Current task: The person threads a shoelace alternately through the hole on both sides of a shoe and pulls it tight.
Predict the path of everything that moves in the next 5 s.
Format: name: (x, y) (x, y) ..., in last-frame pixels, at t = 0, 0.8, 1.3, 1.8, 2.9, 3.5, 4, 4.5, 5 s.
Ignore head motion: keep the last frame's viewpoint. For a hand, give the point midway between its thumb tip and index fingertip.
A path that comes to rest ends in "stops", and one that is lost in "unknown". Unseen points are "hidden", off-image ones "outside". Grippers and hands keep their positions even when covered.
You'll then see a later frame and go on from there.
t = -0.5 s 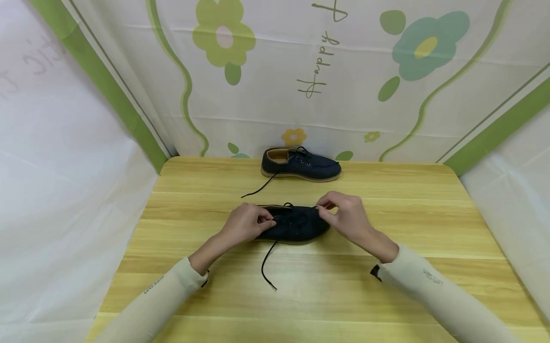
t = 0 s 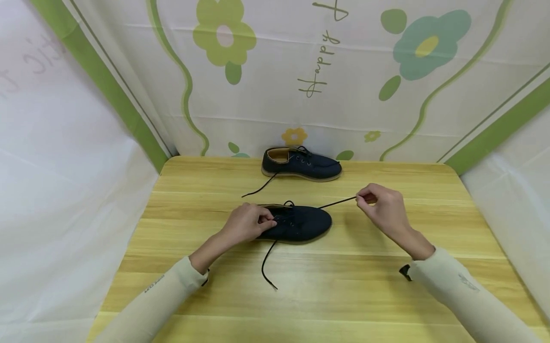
black shoelace: (292, 217) (296, 217) (296, 218) (295, 217) (294, 219) (278, 237) (284, 226) (279, 242) (281, 242)
left hand: (274, 227) (274, 227) (274, 225) (274, 224) (272, 210) (270, 210) (273, 211) stops
right hand: (361, 198) (416, 202) (431, 199) (430, 198) (348, 170) (267, 203) (243, 255) (236, 288) (236, 285)

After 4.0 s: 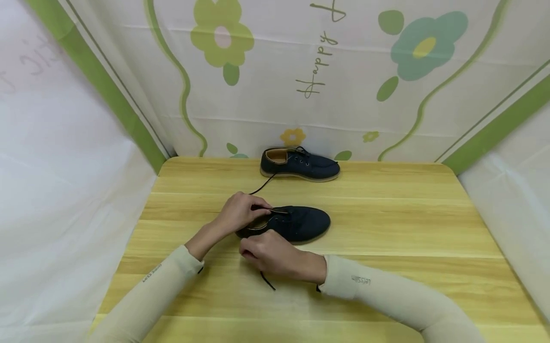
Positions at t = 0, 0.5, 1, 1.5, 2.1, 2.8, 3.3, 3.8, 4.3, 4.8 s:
black shoelace: (283, 227) (278, 243) (280, 243) (281, 236) (278, 247) (278, 247) (281, 243) stops
right hand: (241, 256) (234, 289) (235, 286) (250, 273) (266, 289) (268, 293) (291, 285) (323, 246) (319, 215) (289, 212)

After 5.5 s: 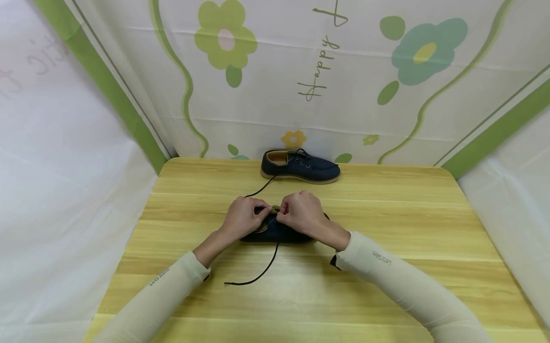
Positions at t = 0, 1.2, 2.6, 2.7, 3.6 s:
black shoelace: (278, 241) (279, 238) (284, 225) stops
right hand: (283, 216) (274, 210) (354, 176) (361, 176) (406, 181)

